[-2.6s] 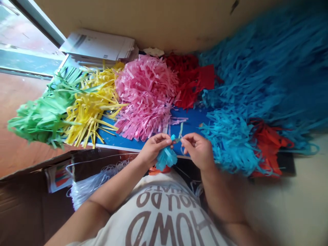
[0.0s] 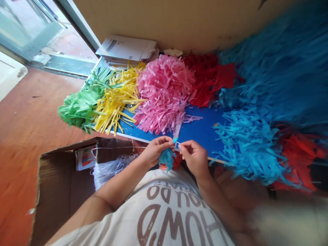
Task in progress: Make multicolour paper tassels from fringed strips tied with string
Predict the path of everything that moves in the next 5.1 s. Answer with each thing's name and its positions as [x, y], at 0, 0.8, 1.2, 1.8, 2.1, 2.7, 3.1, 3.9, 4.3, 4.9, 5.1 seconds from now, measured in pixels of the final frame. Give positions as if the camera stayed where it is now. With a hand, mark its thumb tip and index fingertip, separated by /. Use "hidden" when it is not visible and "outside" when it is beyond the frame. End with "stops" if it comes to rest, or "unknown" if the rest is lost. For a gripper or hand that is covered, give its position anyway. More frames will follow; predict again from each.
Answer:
blue paper tassel: [167, 157] [170, 158] [171, 157] [172, 159] [173, 159] [163, 153] [162, 152] [173, 162] stops
white string: [179, 143] [181, 146] [182, 142] [181, 145] [181, 148] [209, 170] [201, 162] [126, 147] stops
red fringed paper sheet: [222, 78] [222, 78] [222, 78] [222, 78] [222, 78] [222, 78] [222, 78] [208, 101] [187, 142] [188, 142] [195, 137]
left hand: [176, 143]/[173, 143] [179, 144]/[175, 144] [179, 144]/[178, 143] [179, 146]/[177, 145] [178, 148]/[177, 145] [187, 164]/[188, 167] [187, 167]/[190, 169] [185, 136]/[190, 135] [190, 128]/[190, 127] [188, 132]/[186, 130] [202, 154]/[197, 146]

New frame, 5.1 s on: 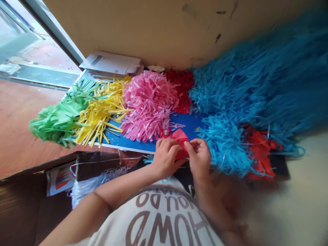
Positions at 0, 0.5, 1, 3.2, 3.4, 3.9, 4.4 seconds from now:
red fringed paper sheet: [179, 142] [175, 147] [171, 148] [177, 138] [171, 142] [178, 143] [179, 142]
left hand: [185, 157]/[181, 150] [180, 152]/[170, 150] [170, 142]/[169, 143] [178, 138]/[177, 142] [168, 149]/[164, 153] [174, 147]/[176, 146] [173, 136]/[171, 137]
right hand: [186, 143]/[189, 145] [179, 147]/[181, 148] [177, 145]/[179, 142] [177, 150]/[176, 139] [178, 146]/[172, 138] [186, 149]/[182, 148] [186, 140]/[188, 144]

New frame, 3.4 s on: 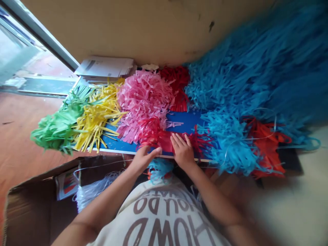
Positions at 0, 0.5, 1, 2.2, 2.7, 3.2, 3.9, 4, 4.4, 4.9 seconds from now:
red fringed paper sheet: [169, 141] [176, 141] [177, 140] [180, 137] [180, 136] [179, 139] stops
left hand: [163, 150]/[160, 154] [172, 146]/[174, 145] [171, 135]/[169, 136] [174, 143]/[175, 143] [175, 139]/[175, 140] [172, 137]/[170, 140] [172, 137]/[171, 137] [173, 139]/[175, 140] [177, 138]/[175, 139] [171, 138]/[169, 140]
right hand: [176, 146]/[169, 137] [184, 148]/[180, 147] [184, 138]/[187, 143] [185, 146]/[181, 144] [184, 140]/[182, 139] [187, 138]/[189, 141] [189, 135]/[194, 136] [189, 137]/[189, 136] [184, 138]/[184, 140] [188, 138]/[190, 141]

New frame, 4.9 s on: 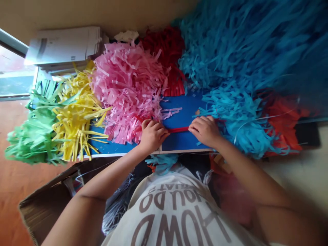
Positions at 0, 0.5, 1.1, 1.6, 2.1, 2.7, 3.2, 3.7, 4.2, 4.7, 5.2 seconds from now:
white string: [97, 169] [97, 169] [97, 169] [97, 169] [97, 169] [97, 169] [97, 169] [97, 169] [97, 169] [197, 101] [190, 139]
red fringed paper sheet: [178, 130] [177, 129] [178, 129] [179, 133] [180, 134] [181, 131] [197, 192] [169, 175] [169, 158] [162, 160] [164, 157]
left hand: [169, 131]/[168, 132] [168, 129]/[166, 129] [175, 129]/[174, 130] [169, 132]/[170, 134] [170, 131]/[168, 133] [177, 134]/[175, 134] [173, 161]/[181, 160] [174, 153]/[177, 152] [176, 148]/[176, 148] [173, 147]/[165, 143] [176, 154]/[175, 155]
right hand: [190, 127]/[192, 130] [191, 126]/[193, 128] [181, 127]/[181, 129] [190, 132]/[192, 135] [191, 131]/[194, 134] [185, 131]/[186, 134] [179, 164]/[182, 163] [176, 153]/[179, 145] [178, 144]/[180, 143] [194, 96]/[192, 95] [181, 148]/[179, 149]

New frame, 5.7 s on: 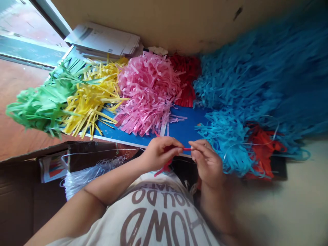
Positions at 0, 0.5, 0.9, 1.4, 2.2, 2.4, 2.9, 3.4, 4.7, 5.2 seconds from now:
white string: [193, 148] [186, 148] [186, 148] [185, 151] [187, 150] [187, 149] [244, 139] [298, 113] [198, 163] hidden
red fringed paper sheet: [169, 157] [168, 153] [168, 150] [170, 150] [171, 151] [171, 153] [170, 157] [173, 158] [155, 151] [164, 162]
left hand: [182, 148]/[182, 149] [182, 146]/[182, 147] [181, 147]/[182, 148] [184, 152]/[180, 150] [186, 148]/[187, 150] [188, 149]/[188, 150] [187, 150]/[190, 151] [190, 147]/[191, 147] [178, 165]/[179, 166] [160, 91]/[161, 94]
right hand: [193, 150]/[188, 144] [187, 148]/[187, 145] [186, 147]/[191, 146] [186, 149]/[188, 145] [191, 150]/[189, 150] [193, 150]/[190, 149] [250, 133]/[249, 131] [287, 115]/[286, 115] unknown

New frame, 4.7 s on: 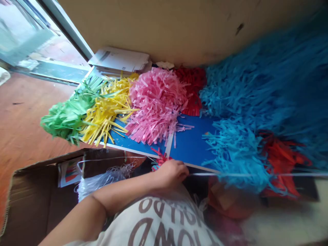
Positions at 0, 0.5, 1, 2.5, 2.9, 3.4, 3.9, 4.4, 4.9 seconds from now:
white string: [208, 174] hidden hidden hidden hidden hidden [135, 185] stops
red fringed paper sheet: [163, 160] [172, 173] stops
pink fringed paper sheet: hidden [158, 87] [154, 83] [159, 81] [159, 81] [155, 76] [143, 17] [183, 85] [191, 143]
left hand: [186, 176]/[188, 177] [168, 102]/[169, 104] [149, 95]/[145, 97] [155, 91]/[155, 90] [150, 82]/[150, 80] [147, 59]/[151, 65] outside [172, 98]/[185, 91] [187, 153]/[192, 147]

